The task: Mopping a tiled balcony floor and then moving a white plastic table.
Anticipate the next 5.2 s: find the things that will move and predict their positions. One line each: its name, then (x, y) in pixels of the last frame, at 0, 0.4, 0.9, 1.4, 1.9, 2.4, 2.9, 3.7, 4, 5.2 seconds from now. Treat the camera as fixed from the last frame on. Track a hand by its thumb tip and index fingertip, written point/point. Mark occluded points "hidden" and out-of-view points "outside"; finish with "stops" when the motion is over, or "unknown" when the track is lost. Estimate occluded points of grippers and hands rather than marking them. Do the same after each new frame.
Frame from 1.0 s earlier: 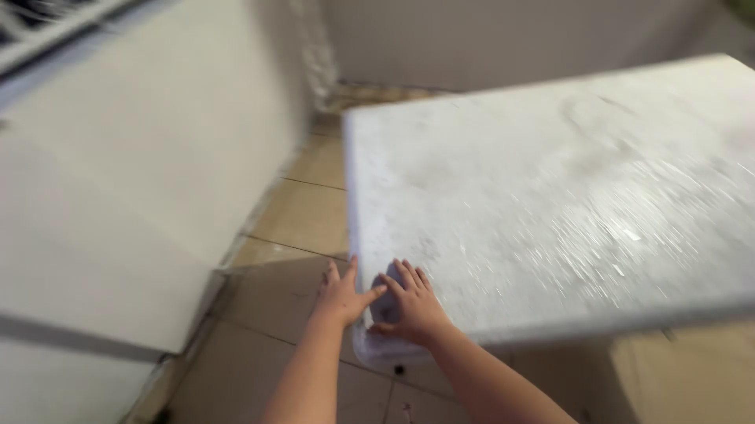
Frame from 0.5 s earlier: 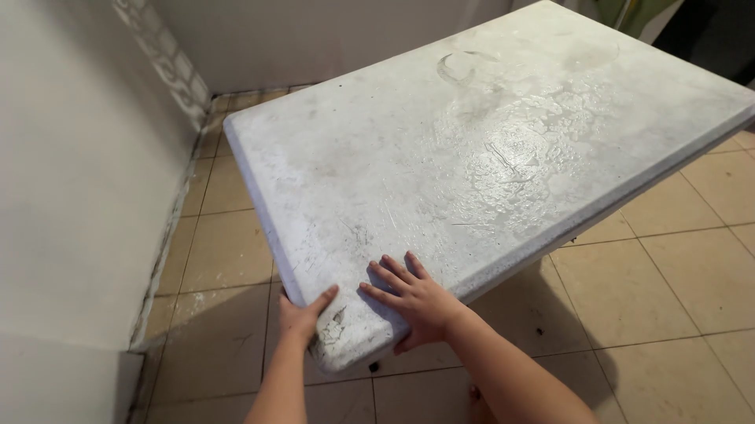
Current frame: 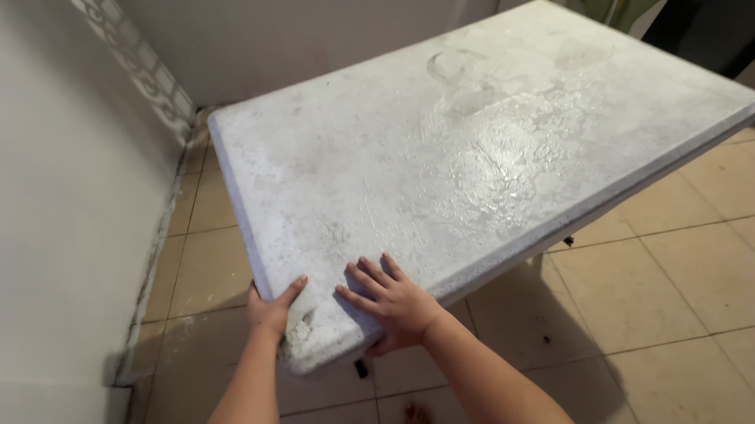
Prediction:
white plastic folding table: (446, 155) (452, 147) (418, 112) (411, 103) (434, 94) (457, 106) (466, 103) (501, 80) (509, 84) (487, 68)
left hand: (304, 281)/(268, 275) (285, 262)/(253, 256) (255, 197)/(219, 191) (256, 162)/(230, 157) (274, 147)/(240, 139) (437, 150)/(418, 120) (587, 211)/(562, 143) (535, 170)/(496, 141) (540, 167)/(497, 140) (498, 124)/(475, 117)
right hand: (371, 359)/(337, 286) (344, 341)/(319, 270) (281, 262)/(271, 202) (269, 227)/(265, 171) (279, 206)/(283, 159) (481, 174)/(500, 133) (662, 205)/(674, 128) (660, 209)/(639, 136) (665, 199)/(643, 129) (648, 159)/(626, 94)

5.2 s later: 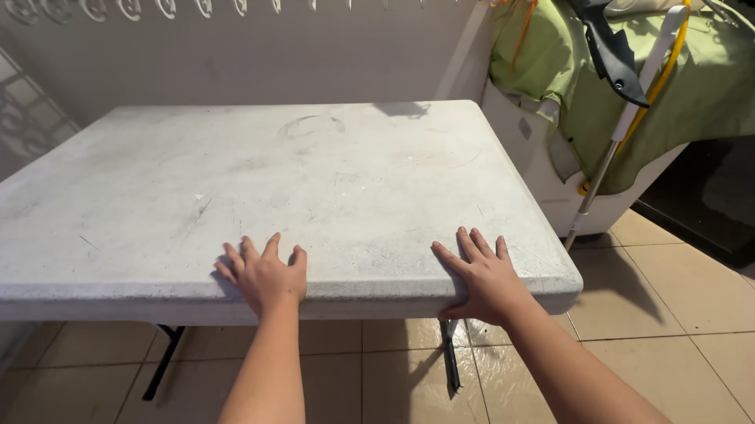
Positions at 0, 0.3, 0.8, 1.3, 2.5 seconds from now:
white plastic folding table: (283, 191) (292, 183) (272, 177) (244, 120) (247, 79)
left hand: (296, 250)/(278, 236) (294, 253)/(266, 240) (274, 233)/(244, 223) (251, 166)/(227, 160) (254, 116)/(238, 111)
right hand: (444, 325)/(431, 244) (440, 330)/(430, 247) (408, 297)/(400, 221) (345, 201)/(340, 150) (319, 133)/(317, 98)

